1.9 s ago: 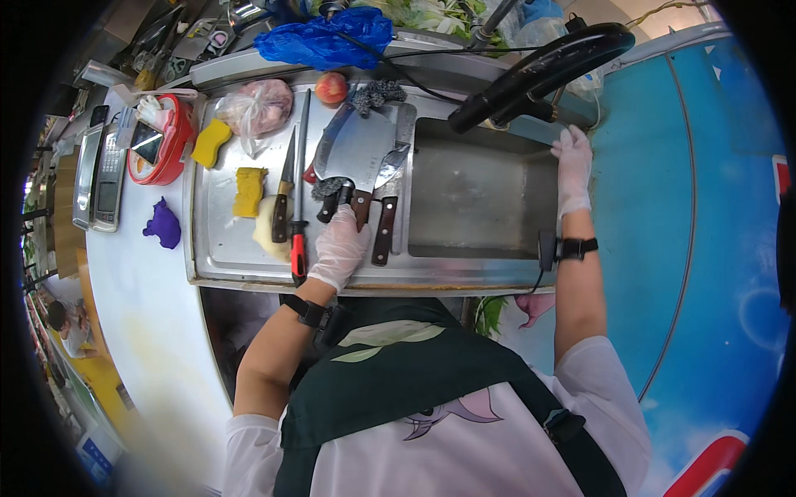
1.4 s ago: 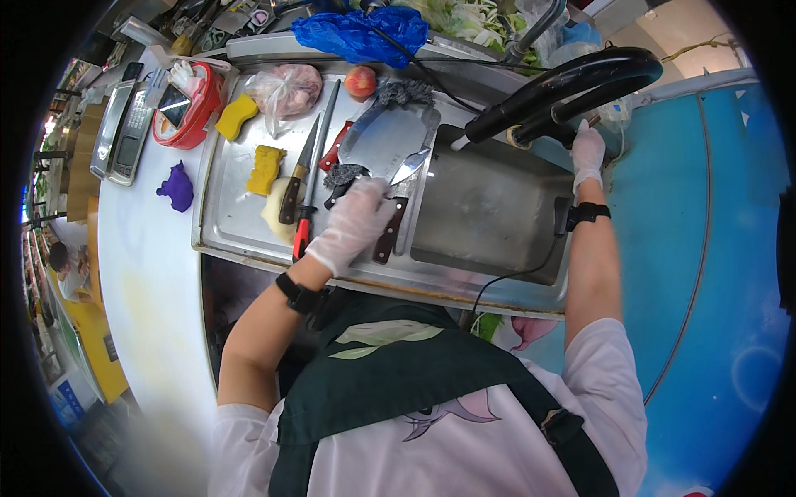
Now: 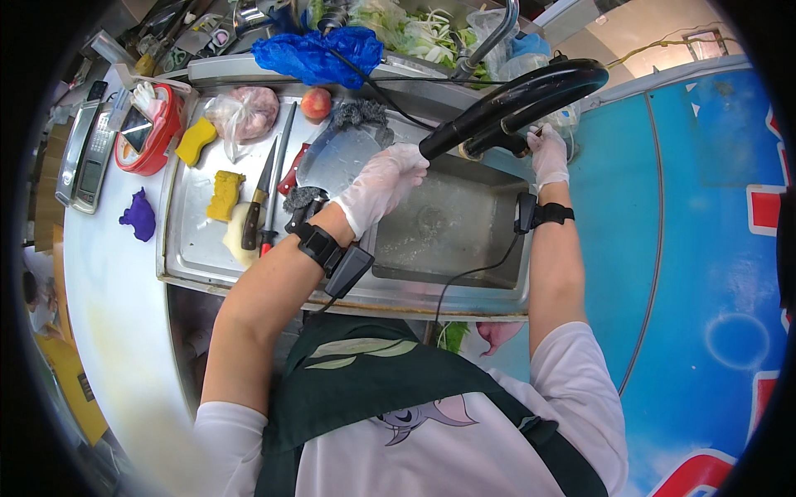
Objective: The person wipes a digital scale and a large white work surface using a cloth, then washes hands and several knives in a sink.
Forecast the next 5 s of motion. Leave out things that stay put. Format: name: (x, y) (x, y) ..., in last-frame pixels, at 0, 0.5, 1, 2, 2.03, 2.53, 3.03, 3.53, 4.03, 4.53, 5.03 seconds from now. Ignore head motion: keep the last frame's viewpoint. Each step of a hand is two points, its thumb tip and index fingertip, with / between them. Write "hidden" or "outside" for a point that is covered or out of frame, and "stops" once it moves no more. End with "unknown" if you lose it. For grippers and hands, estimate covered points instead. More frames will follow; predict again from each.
black faucet spray hose: (483, 116) (483, 116) (483, 116) (478, 114) (475, 112) (450, 121) (443, 126) (437, 131) (434, 130) (432, 133) (437, 138)
small steel wool scrubber: (302, 198) (302, 198) (302, 198) (241, 194) (239, 194) (212, 193) stops
narrow knife with brass bolster: (260, 195) (260, 195) (260, 195) (260, 195) (260, 195) (260, 195) (254, 194) (266, 197) (282, 190) (275, 196) (275, 196)
left hand: (420, 158)/(419, 159) (417, 155)/(420, 156) (420, 151)/(425, 151) (310, 201)/(300, 193) (309, 200)/(299, 194) (230, 201)/(220, 192) (261, 222)/(253, 212) (281, 218)/(270, 213) (305, 224)/(290, 214) (293, 213)/(289, 210) (298, 237)/(284, 220)
right hand: (546, 123)/(537, 122) (552, 128)/(536, 129) (429, 143)/(411, 140) (441, 113)/(431, 119) (438, 112)/(428, 117) (413, 118)/(401, 120) (410, 122)/(396, 122) (409, 126)/(393, 122) (408, 128)/(391, 127) (409, 132)/(392, 133) (409, 136)/(395, 137)

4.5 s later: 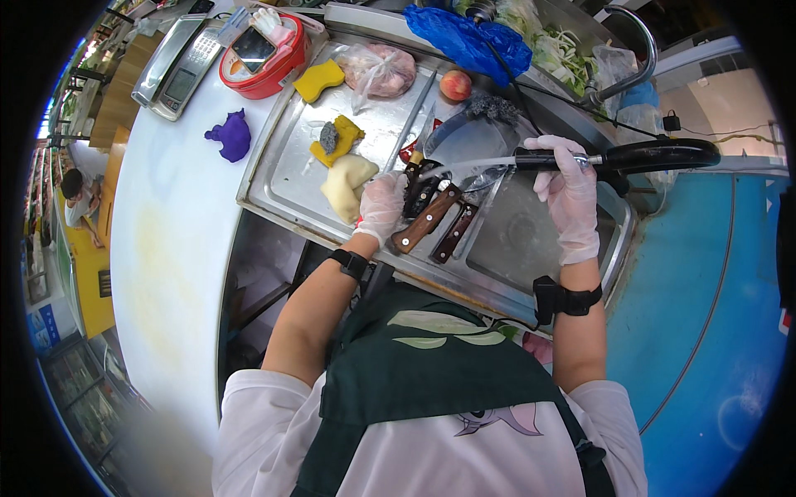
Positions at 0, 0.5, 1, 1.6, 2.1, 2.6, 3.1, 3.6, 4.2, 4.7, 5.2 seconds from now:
curved cleaver with brown wooden handle: (460, 170) (460, 170) (460, 170) (460, 170) (460, 170) (460, 170) (453, 164) (454, 162) (453, 163) (457, 159) (440, 142)
honing steel with red handle: (394, 159) (394, 159) (379, 166) (380, 162) (379, 160) stops
left hand: (407, 181)/(401, 177) (405, 205)/(395, 184) (364, 223)/(353, 196) (370, 212)/(361, 201) (365, 212)/(354, 196) (398, 188)/(404, 177) (419, 225)/(408, 196) (415, 206)/(405, 197) (445, 195)/(431, 183) (414, 218)/(410, 201) (399, 221)/(404, 208)
right hand: (563, 150)/(547, 144) (561, 152)/(547, 148) (562, 150)/(548, 145) (568, 149)/(549, 143) (563, 138)/(548, 129) (562, 141)/(548, 135) (560, 155)/(545, 154) (561, 156)/(545, 155) (561, 155)/(545, 157) (557, 141)/(546, 138) (558, 133)/(547, 128)

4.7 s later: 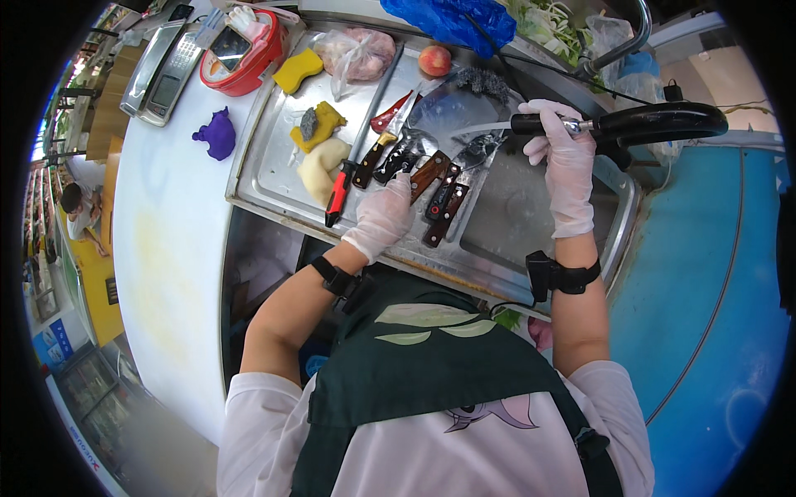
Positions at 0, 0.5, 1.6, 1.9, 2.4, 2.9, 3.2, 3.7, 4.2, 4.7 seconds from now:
curved cleaver with brown wooden handle: (442, 137) (413, 117) (389, 124) (381, 130) (384, 122) stops
left hand: (404, 201)/(399, 183) (382, 206)/(389, 191) (386, 184)/(379, 189) (394, 176)/(379, 163) (397, 149)/(377, 145) (389, 159)/(385, 127) (401, 176)/(405, 145) (439, 202)/(427, 168) (447, 188)/(432, 183) (403, 189)/(393, 169)
right hand: (545, 110)/(533, 108) (545, 101)/(532, 97) (554, 118)/(536, 113) (556, 112)/(535, 110) (554, 107)/(537, 103) (553, 111)/(539, 109) (553, 109)/(535, 106) (541, 108)/(530, 109) (547, 122)/(535, 124) (544, 113)/(530, 114)

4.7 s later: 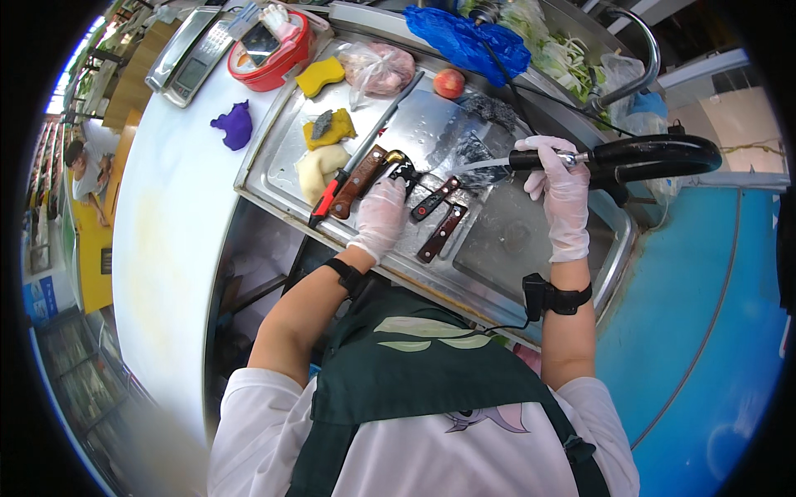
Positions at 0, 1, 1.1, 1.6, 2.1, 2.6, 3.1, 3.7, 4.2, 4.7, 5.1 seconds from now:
scraper with red and black handle: (453, 184) (460, 188) (458, 192) (475, 217) (449, 189) (392, 157) (392, 148) (402, 141) stops
cleaver with black handle: (423, 164) (435, 164) (439, 165) (468, 202) (451, 186) (424, 170) (434, 147) (439, 143) (430, 147) stops
rectangular cleaver with dark red handle: (466, 186) (466, 186) (466, 186) (466, 186) (466, 186) (466, 186) (466, 186) (466, 186) (466, 186) (468, 180) (483, 187)
left hand: (409, 205)/(402, 185) (447, 212)/(428, 197) (435, 213)/(422, 201) (442, 231)/(449, 217) (424, 231)/(428, 218) (402, 209)/(409, 190) (384, 180)/(405, 183) (385, 173)/(395, 184) (424, 197)/(420, 202) (453, 235)/(445, 223) (461, 232)/(457, 233)
right hand: (549, 147)/(537, 146) (552, 149)/(541, 147) (554, 151)/(542, 149) (550, 148)/(540, 148) (554, 127)/(542, 119) (550, 138)/(537, 133) (550, 138)/(537, 134) (549, 136)/(532, 132) (549, 151)/(536, 150) (547, 148)/(536, 146) (548, 152)/(535, 154)

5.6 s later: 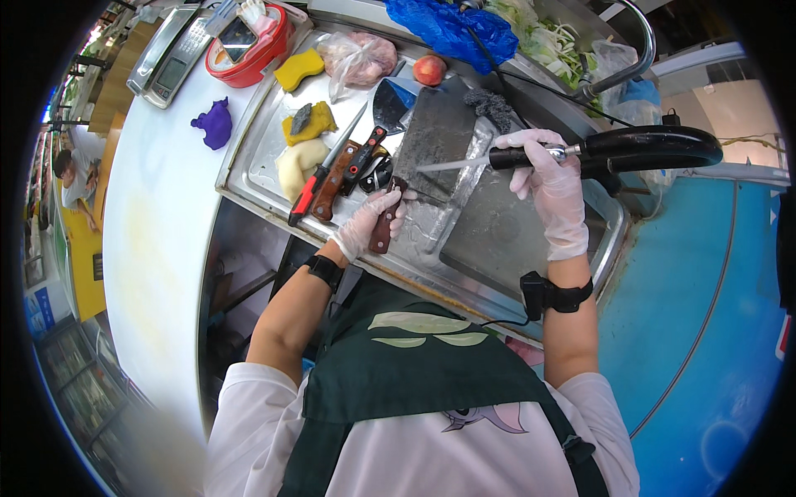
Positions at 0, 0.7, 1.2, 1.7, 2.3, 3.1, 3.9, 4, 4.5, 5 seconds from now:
black faucet spray hose: (562, 152) (567, 162) (544, 131) (581, 132) (580, 138) (577, 143) (573, 148) (571, 145) (569, 150) (605, 147)
rectangular cleaver with dark red handle: (427, 159) (441, 156) (407, 133) (436, 167) (452, 189) (432, 175) (435, 167) stops
left hand: (401, 191)/(416, 198) (417, 180)/(424, 180) (432, 185)/(433, 186) (441, 185)/(439, 181) (442, 217)/(439, 219) (425, 200)/(427, 186) (458, 157)/(463, 159) (459, 155)/(464, 158) (481, 135)/(483, 131) (516, 149)/(524, 156)
right hand: (531, 140)/(517, 142) (534, 147)/(517, 150) (529, 158)/(522, 148) (542, 117)/(532, 112) (545, 123)/(535, 119) (543, 123)/(531, 121) (543, 129)/(528, 132) (542, 127)/(528, 129) (540, 127)/(524, 122) (562, 167)/(553, 131)

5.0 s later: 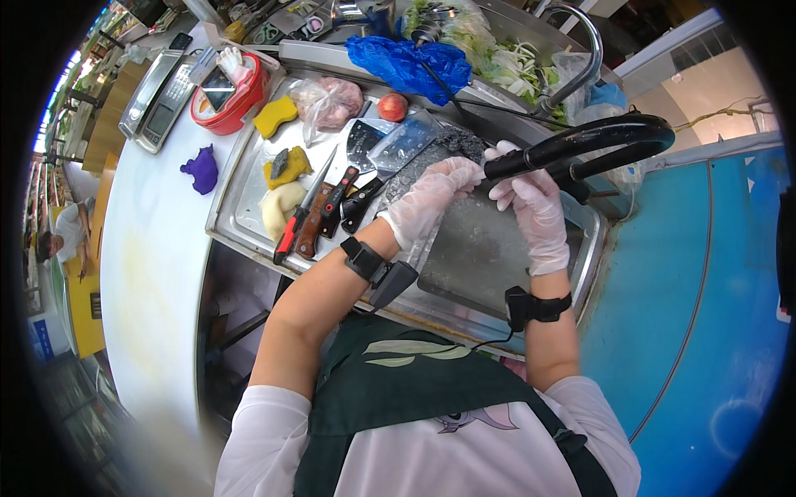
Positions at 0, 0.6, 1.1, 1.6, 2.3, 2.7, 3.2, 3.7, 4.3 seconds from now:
black faucet spray hose: (550, 152) (546, 143) (546, 143) (561, 141) (499, 150) (500, 167) (494, 165) (496, 166) (506, 163)
left hand: (472, 169)/(481, 175) (476, 176)/(474, 166) (501, 181)/(499, 171) (476, 174)/(483, 168) (360, 237)/(332, 201) (358, 242)/(331, 207) (333, 241)/(301, 216) (322, 240)/(295, 220) (328, 238)/(303, 217)
right hand: (514, 179)/(505, 147) (455, 155)/(439, 142) (456, 179)/(468, 159) (496, 163)/(500, 169) (477, 141)/(469, 140) (483, 157)/(470, 158) (478, 151)/(462, 152) (482, 154)/(465, 154) (492, 149)/(475, 145)

